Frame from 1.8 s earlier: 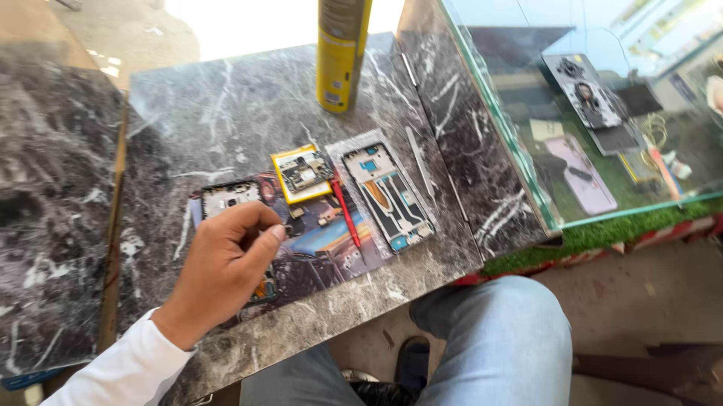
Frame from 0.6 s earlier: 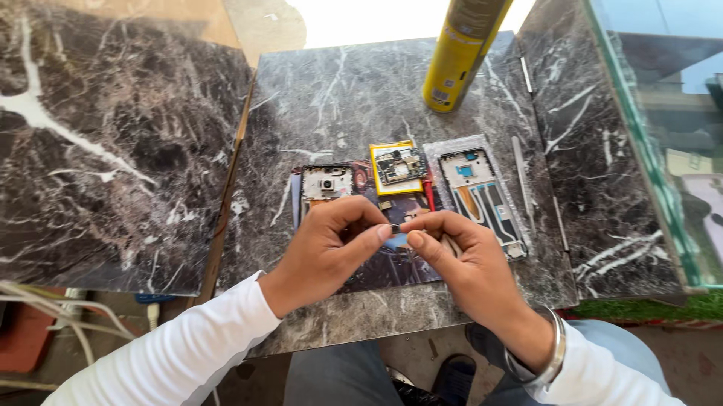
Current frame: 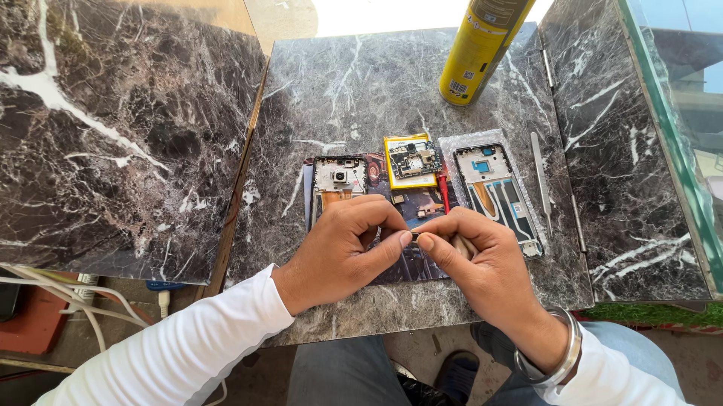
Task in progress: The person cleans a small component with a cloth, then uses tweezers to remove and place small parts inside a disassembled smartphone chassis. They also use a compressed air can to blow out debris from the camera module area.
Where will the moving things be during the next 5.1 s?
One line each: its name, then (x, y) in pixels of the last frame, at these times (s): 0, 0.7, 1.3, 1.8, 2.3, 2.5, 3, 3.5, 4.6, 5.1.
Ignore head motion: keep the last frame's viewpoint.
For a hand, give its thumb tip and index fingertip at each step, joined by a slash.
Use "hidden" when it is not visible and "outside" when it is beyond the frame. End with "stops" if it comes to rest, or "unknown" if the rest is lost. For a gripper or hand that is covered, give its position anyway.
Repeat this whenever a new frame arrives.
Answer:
beige cleaning cloth: (461, 245) (458, 244) (439, 204) (415, 229) (464, 246) (465, 249) (465, 249) (465, 250) (419, 223) (420, 222)
left hand: (408, 239)/(401, 239) (409, 246)/(404, 244) (403, 235)/(398, 238) (403, 234)/(396, 233) (408, 233)/(407, 235) (409, 236)/(408, 238) (407, 237)/(406, 223) (409, 255)/(414, 242) (388, 220)/(396, 221) (387, 219)/(398, 222)
right hand: (424, 243)/(419, 237) (430, 235)/(424, 240) (448, 222)/(452, 209) (445, 245)/(429, 222) (429, 247)/(429, 237) (429, 245)/(427, 235) (432, 244)/(431, 241) (426, 252)/(428, 249) (434, 251)/(415, 224) (435, 252)/(417, 225)

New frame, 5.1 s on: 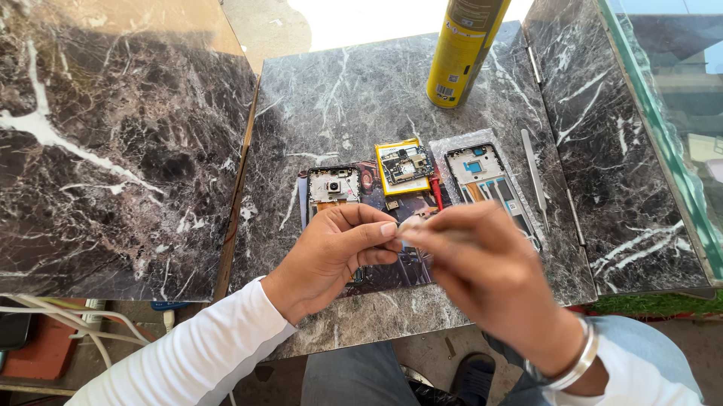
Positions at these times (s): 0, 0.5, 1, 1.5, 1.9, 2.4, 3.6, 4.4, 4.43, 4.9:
small square black and silver component: hidden (401, 224) (399, 225) (395, 221) (386, 213) hidden hidden hidden hidden hidden
beige cleaning cloth: (412, 227) (429, 212) (551, 148) (532, 165) (543, 162) stops
phone chassis with blue film patches: (489, 194) (489, 194) (489, 194) (489, 194) (489, 194) (490, 201) (399, 222) (386, 229) stops
long metal tweezers: (534, 175) (534, 175) (534, 175) (534, 175) (534, 175) (534, 175) (534, 175) (525, 189) (529, 191) (535, 176)
small blue protective film square: (478, 151) (478, 151) (478, 151) (478, 151) (478, 151) (478, 151) (378, 162) (384, 160) (384, 159) (390, 162)
left hand: (384, 226)/(394, 228) (383, 223)/(393, 224) (383, 225)/(390, 226) (379, 221)/(386, 220) (372, 214)/(376, 212) (375, 225)/(375, 219) (392, 232)/(393, 199) (379, 225)/(385, 186) (379, 225)/(385, 186) (380, 223)/(391, 193)
right hand: (432, 256)/(411, 230) (443, 247)/(419, 219) (566, 163)/(555, 138) (544, 177)/(542, 144) (486, 206)/(517, 163) (473, 240)/(509, 169) (398, 279)/(431, 218) (530, 206)/(538, 189) (533, 205)/(539, 187) (568, 206)/(544, 160)

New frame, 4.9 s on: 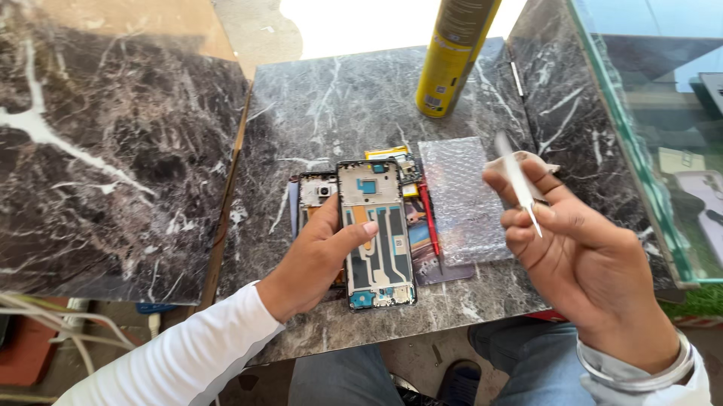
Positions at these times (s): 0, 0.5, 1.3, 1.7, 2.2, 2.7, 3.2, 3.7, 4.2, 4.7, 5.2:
phone chassis with blue film patches: (376, 233) (382, 251) (384, 262) stops
long metal tweezers: (517, 183) (501, 144) (525, 207) (517, 212) (516, 210) (513, 207) (513, 206) (513, 208) (508, 218) stops
small blue protective film square: (380, 168) (394, 183) (401, 193) stops
left hand: (369, 227)/(380, 199) (381, 235)/(392, 217) (386, 245)/(396, 222) stops
right hand: (549, 212)/(526, 168) (455, 183)/(451, 165) (454, 206)/(470, 187) (450, 212)/(464, 189) (448, 211)/(463, 190) (450, 209)/(464, 193) (453, 208)/(467, 195) (455, 209)/(463, 197) (460, 217)/(466, 212) (459, 218)/(467, 218) (455, 218)/(468, 212)

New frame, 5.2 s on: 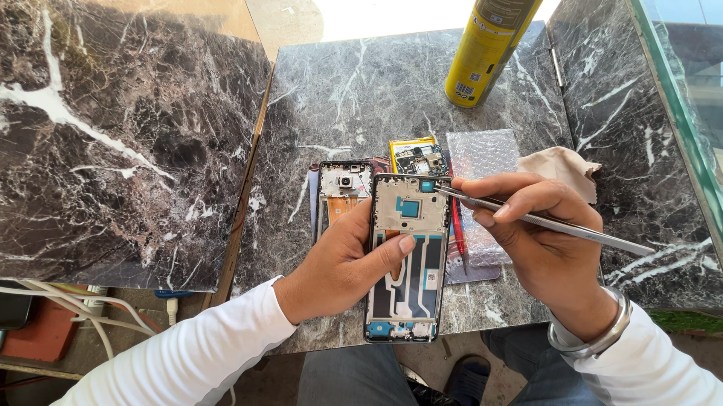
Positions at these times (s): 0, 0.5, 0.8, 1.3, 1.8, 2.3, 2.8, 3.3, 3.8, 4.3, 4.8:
long metal tweezers: (544, 222) (545, 238) (551, 226) (546, 241) (536, 253) (534, 251) (542, 242) (537, 250) (541, 247) (533, 258) (566, 246)
right hand: (484, 217)/(499, 212) (489, 224)/(492, 227) (500, 219)/(512, 204) (484, 233)/(493, 215) (461, 230)/(465, 207) (460, 228)/(463, 203) (465, 228)/(467, 201) (462, 227)/(462, 204) (463, 228)/(462, 208) (459, 226)/(460, 205) (486, 219)/(483, 205)

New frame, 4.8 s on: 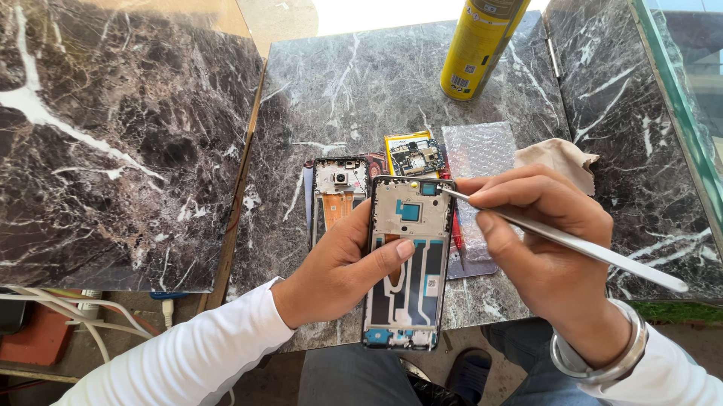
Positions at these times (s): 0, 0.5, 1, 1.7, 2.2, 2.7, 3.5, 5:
long metal tweezers: (564, 239) (565, 245) (559, 252) (558, 251) (558, 251) (557, 252) (560, 246) (552, 254)
right hand: (483, 213)/(479, 199) (479, 222)/(478, 202) (476, 226)/(473, 203) (475, 226)/(471, 202) (474, 227)/(470, 203) (473, 228)/(471, 201) (475, 223)/(472, 201) (472, 220)/(472, 200)

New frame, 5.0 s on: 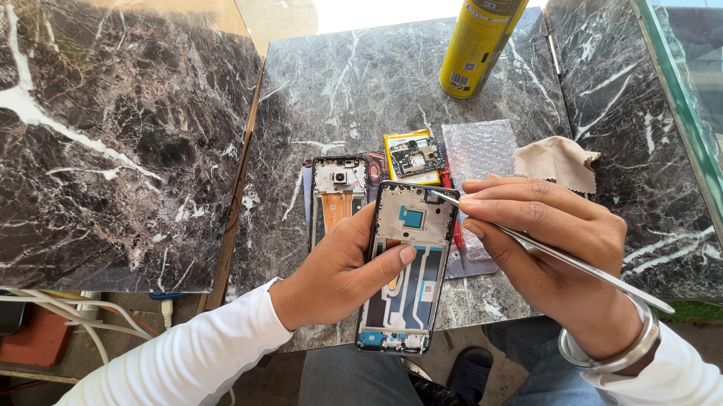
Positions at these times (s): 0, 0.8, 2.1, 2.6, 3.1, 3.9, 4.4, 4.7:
small square black and silver component: hidden hidden hidden (395, 227) (416, 222) (454, 211) stops
phone chassis with blue film patches: (404, 265) (389, 241) (351, 210) (326, 194) (325, 195) (400, 260) (402, 264) (404, 265)
long metal tweezers: (554, 253) (601, 165) (559, 136) (415, 220) (411, 213) (530, 163) (517, 193) (519, 188)
small blue protective film square: (434, 194) (518, 165) (495, 154) stops
left hand: (409, 252)/(420, 227) (385, 221)/(396, 196) (339, 188)/(347, 161) (312, 175)/(323, 146) (307, 176)/(324, 147) (401, 238)/(414, 215) (406, 243)/(420, 221) (407, 245)/(421, 222)
right hand: (472, 219)/(473, 199) (539, 163)/(527, 160) (537, 162)/(512, 154) (405, 234)/(408, 222) (404, 236)/(407, 229) (471, 219)/(466, 205) (464, 228)/(467, 207) (462, 224)/(464, 204)

